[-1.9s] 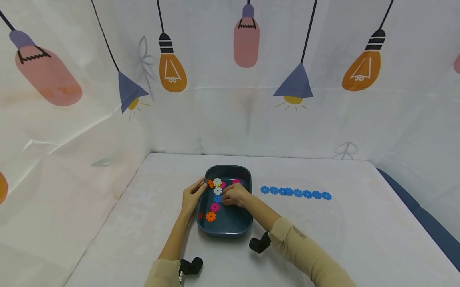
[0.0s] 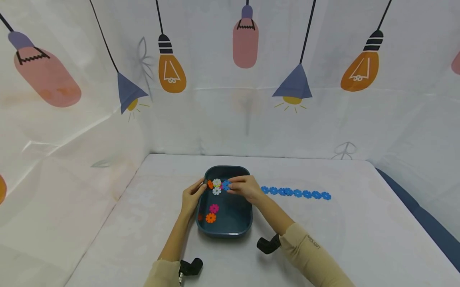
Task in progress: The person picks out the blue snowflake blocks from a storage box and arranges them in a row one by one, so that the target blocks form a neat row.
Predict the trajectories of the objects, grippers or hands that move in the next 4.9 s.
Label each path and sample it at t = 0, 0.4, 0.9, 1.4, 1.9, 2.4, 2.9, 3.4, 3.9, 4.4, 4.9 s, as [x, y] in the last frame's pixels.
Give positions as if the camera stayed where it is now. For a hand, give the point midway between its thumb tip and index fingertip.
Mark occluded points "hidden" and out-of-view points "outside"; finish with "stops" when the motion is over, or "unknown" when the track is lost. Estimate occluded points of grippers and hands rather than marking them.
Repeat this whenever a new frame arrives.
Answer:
blue snowflake block: [226, 185] [259, 180] [318, 187] [339, 196] stops
pink snowflake block: [236, 183] [236, 183] [236, 183] [236, 183] [236, 183] [236, 183] [236, 183] [236, 183] [236, 183] [236, 183] [227, 186]
right hand: [229, 185] [264, 179] [325, 187] [349, 197] [347, 197] [348, 197] [338, 191] [286, 177] [244, 178] [235, 177] [233, 179]

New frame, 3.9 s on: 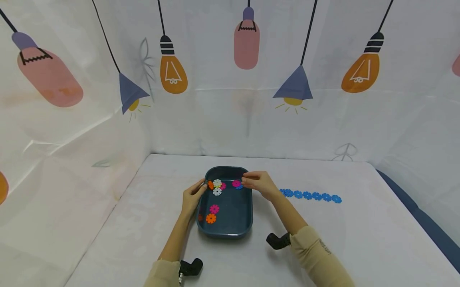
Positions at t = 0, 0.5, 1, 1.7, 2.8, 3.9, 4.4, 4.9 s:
blue snowflake block: [239, 187] [239, 187] [236, 189] [230, 193] hidden [208, 213] [206, 221] [216, 191]
pink snowflake block: [236, 184] [236, 184] [227, 186] stops
right hand: [244, 179] [236, 178] [234, 180] [232, 190] [205, 199] [210, 215] [208, 223] [218, 191]

